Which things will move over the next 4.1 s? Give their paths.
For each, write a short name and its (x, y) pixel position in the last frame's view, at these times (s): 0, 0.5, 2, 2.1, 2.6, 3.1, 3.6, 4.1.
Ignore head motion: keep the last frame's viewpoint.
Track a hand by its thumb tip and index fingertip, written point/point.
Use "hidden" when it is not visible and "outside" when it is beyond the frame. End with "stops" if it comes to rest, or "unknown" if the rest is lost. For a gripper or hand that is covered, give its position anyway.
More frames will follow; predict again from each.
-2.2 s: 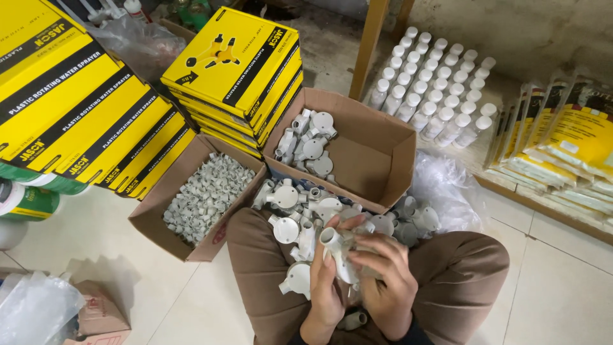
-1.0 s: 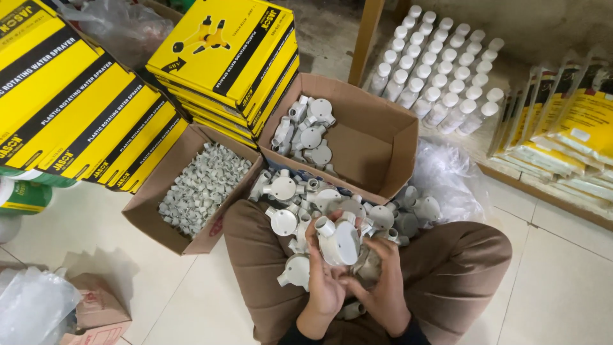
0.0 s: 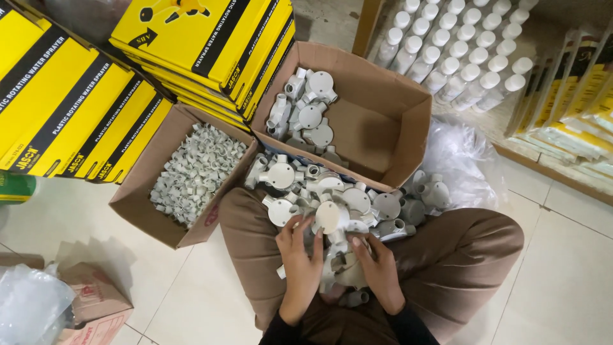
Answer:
beige wiping cloth: (351, 272) (399, 262) (337, 150) (341, 138) (401, 250) (372, 297) (374, 310) (376, 305)
white round plastic junction box: (309, 116) (309, 116) (319, 115) (321, 113) (348, 235) (339, 282) (345, 296) (345, 308)
left hand: (319, 234)/(314, 220) (302, 210)/(303, 196) (311, 107)/(319, 109) (318, 102)/(312, 104) (315, 234)/(335, 171) (301, 293)/(327, 226) (307, 302)/(329, 233) (326, 321)/(342, 235)
right hand: (355, 241)/(348, 246) (430, 220)/(420, 242) (321, 125)/(333, 114) (325, 129)/(334, 113) (444, 225)/(429, 220) (335, 308)/(330, 302) (346, 306)/(358, 299) (355, 296)/(374, 292)

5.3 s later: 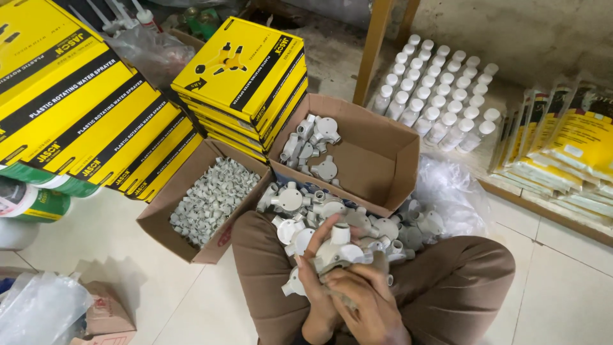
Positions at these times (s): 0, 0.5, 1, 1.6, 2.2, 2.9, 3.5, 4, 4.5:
beige wiping cloth: (356, 276) (352, 274) (349, 285) (355, 289) (372, 268) (367, 264) (376, 280) (344, 272) (356, 282)
white round plastic junction box: (338, 256) (333, 261) (339, 262) (335, 254) (328, 255) (335, 263) (336, 239) (335, 245) (353, 255)
left hand: (295, 256)/(340, 219) (301, 269)/(326, 224) (302, 257)/(332, 222) (302, 253)/(318, 213) (285, 246)/(312, 208) (314, 249)/(328, 219) (328, 249)/(310, 211) (307, 253)/(321, 217) (326, 252)/(357, 249)
right hand: (332, 293)/(335, 280) (343, 273)/(347, 268) (337, 284)/(342, 285) (344, 280)/(345, 278) (388, 256)/(392, 250) (364, 251)/(363, 236) (366, 273)/(370, 263) (354, 283)/(334, 275) (346, 274)/(352, 266)

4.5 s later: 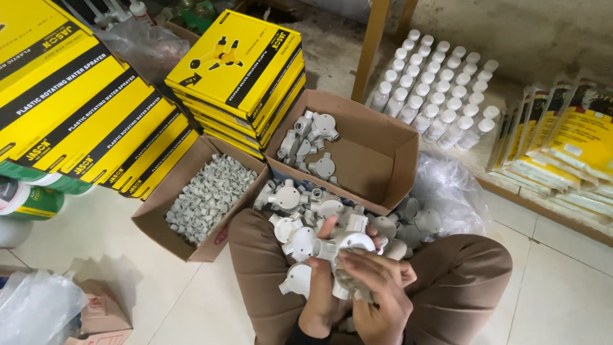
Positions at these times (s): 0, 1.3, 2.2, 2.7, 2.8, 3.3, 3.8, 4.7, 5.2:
beige wiping cloth: (354, 280) (370, 267) (359, 261) (368, 256) (370, 258) (353, 259) (365, 254) (358, 274) (372, 260)
white round plastic junction box: (351, 252) (354, 278) (350, 256) (353, 256) (350, 257) (341, 254) (342, 258) (339, 242) (336, 259)
left hand: (324, 249)/(355, 245) (356, 280)/(349, 213) (326, 234)/(344, 232) (322, 233)/(343, 237) (321, 232)/(341, 236) (312, 232)/(334, 234) (350, 248)/(346, 231) (326, 235)/(339, 217) (322, 245)/(330, 230)
right hand: (344, 271)/(350, 264) (373, 278)/(371, 267) (375, 268)/(364, 267) (379, 260)/(371, 264) (378, 256)/(371, 257) (363, 270)/(352, 274) (369, 264)/(368, 265) (350, 281)/(352, 288) (369, 258)/(372, 253)

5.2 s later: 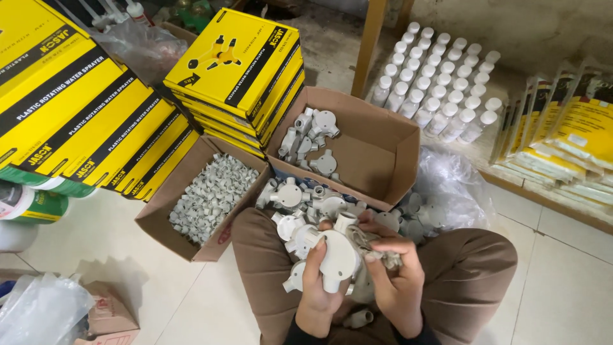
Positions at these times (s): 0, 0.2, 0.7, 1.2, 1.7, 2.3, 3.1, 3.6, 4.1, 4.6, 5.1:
beige wiping cloth: (372, 257) (367, 264) (363, 274) (376, 262) (337, 289) (380, 265) (353, 291) (363, 279) (415, 236) (377, 173) (354, 187)
white round plastic junction box: (336, 256) (335, 256) (338, 248) (344, 258) (319, 239) (338, 256) (332, 239) (351, 228) (357, 226) hidden hidden
left hand: (322, 243)/(330, 228) (318, 239)/(330, 230) (321, 232)/(344, 216) (326, 238)/(347, 221) (293, 228)/(311, 210) (325, 254)/(313, 215) (325, 233)/(319, 225) (348, 239)/(339, 222) (309, 202)/(308, 190) (329, 150)/(330, 153) (330, 167)/(327, 153)
right hand: (369, 255)/(372, 250) (363, 266)/(373, 269) (360, 279)/(361, 285) (371, 266)/(378, 261) (337, 287)/(335, 294) (367, 270)/(380, 271) (352, 273)/(353, 242) (366, 259)/(370, 229) (420, 200)/(415, 221) (351, 137)/(346, 141) (333, 163)/(332, 169)

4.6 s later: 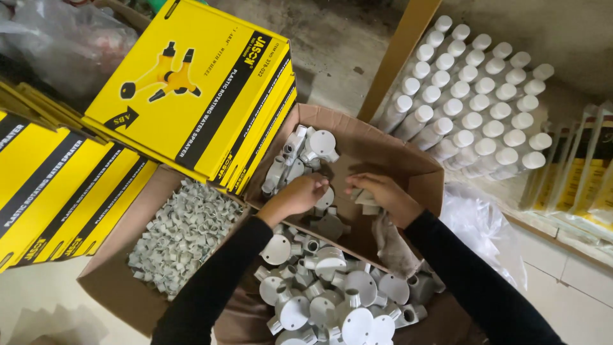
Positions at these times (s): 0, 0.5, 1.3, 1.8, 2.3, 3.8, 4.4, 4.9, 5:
beige wiping cloth: (385, 230) (353, 221) (410, 265) outside outside outside outside outside outside
white round plastic junction box: (324, 197) (331, 199) (336, 237) outside outside outside outside outside outside
left hand: (325, 188)/(326, 188) (325, 200)/(322, 178) (309, 215)/(346, 192) outside outside outside outside outside outside
right hand: (354, 180)/(346, 182) (329, 191)/(327, 196) (436, 258)/(430, 225) outside outside outside outside outside outside

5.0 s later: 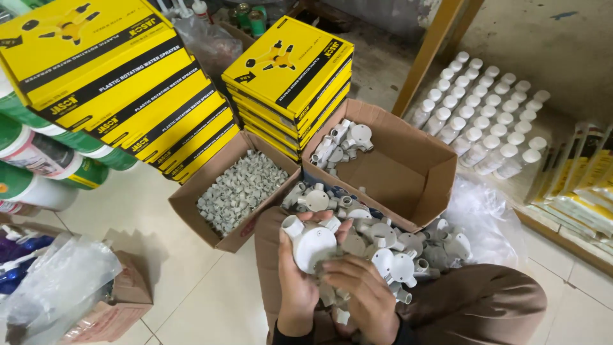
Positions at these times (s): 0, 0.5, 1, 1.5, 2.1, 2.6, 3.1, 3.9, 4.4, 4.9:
beige wiping cloth: (331, 284) (291, 286) (275, 290) (301, 278) (309, 289) (328, 289) (388, 296) (358, 259) (378, 271) (416, 275)
white round plastic junction box: (314, 247) (288, 246) (271, 251) (285, 253) (303, 257) (315, 258) (357, 276) (355, 236) (360, 253) (360, 257)
left hand: (285, 234)/(316, 219) (258, 234)/(286, 221) (241, 238)/(271, 223) (259, 242)/(287, 229) (276, 243)/(306, 228) (290, 241)/(318, 227) (350, 263)/(341, 214) (347, 245)/(342, 230) (351, 257)/(367, 235) (330, 253)/(357, 235)
right hand: (329, 285)/(325, 276) (294, 288)/(281, 283) (276, 292)/(266, 286) (283, 293)/(271, 288) (303, 301)/(288, 293) (319, 298)/(303, 291) (404, 278)/(404, 275) (366, 278)/(351, 254) (381, 253)/(390, 256) (450, 261)/(426, 255)

